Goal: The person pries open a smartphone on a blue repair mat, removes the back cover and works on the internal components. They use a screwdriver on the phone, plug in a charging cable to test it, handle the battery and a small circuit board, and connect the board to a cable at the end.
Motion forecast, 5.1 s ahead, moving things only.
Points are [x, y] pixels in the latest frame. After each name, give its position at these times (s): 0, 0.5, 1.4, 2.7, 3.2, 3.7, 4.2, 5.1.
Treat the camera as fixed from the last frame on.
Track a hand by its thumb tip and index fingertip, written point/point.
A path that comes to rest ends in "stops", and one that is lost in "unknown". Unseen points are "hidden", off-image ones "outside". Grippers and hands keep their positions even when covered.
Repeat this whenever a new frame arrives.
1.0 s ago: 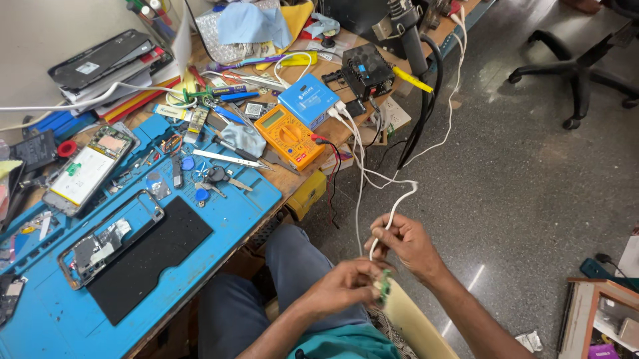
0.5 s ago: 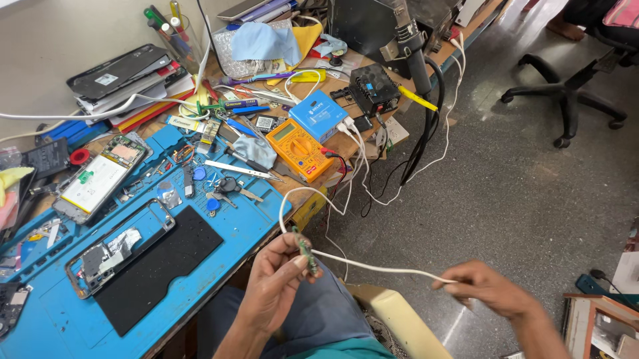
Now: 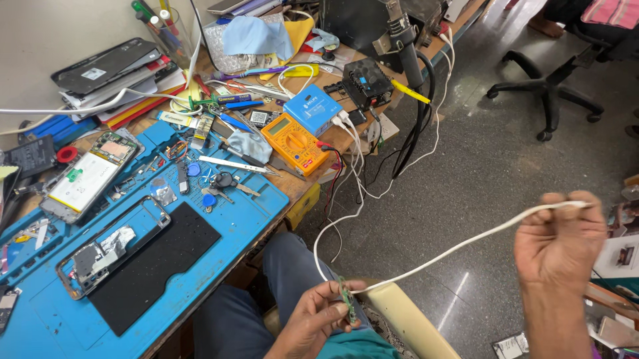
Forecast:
small green circuit board: [347, 302] [300, 292] [283, 308] [285, 282] [234, 296] [223, 280] [187, 259] [152, 285]
white charging cable: [361, 290] [441, 240] hidden hidden hidden hidden hidden hidden
white charging cable: [330, 211] [330, 211] [353, 197] hidden [294, 237] [290, 222] [267, 269] [277, 254]
left hand: [345, 306]/[349, 298] [299, 289]/[305, 283] [280, 310]/[284, 301] [285, 289]/[288, 279] [231, 303]/[237, 291] [224, 287]/[224, 281] [190, 265]/[190, 260] [155, 293]/[151, 294]
right hand: [567, 204]/[573, 207] [597, 193]/[588, 202] [334, 224]/[348, 232] unknown

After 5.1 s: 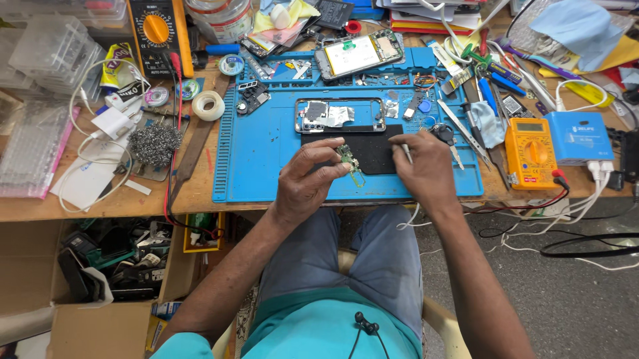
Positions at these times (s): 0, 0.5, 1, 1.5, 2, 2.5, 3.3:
small green circuit board: [350, 164] [351, 166] [350, 160] [355, 161] [357, 166] [358, 172] [301, 128]
white charging cable: [407, 221] [386, 226] [395, 181] [392, 232] [394, 237] [386, 243] [473, 55]
left hand: [343, 171]/[350, 169] [342, 166]/[343, 158] [346, 164]/[356, 150] [348, 167]/[357, 152] [352, 168]/[358, 157] [354, 174]/[361, 164] [305, 139]/[305, 132]
right hand: [394, 147]/[391, 140] [381, 167]/[376, 157] [372, 176]/[379, 156] [373, 169]/[369, 157] [371, 176]/[369, 166] [371, 180]/[367, 172] [480, 73]/[469, 72]

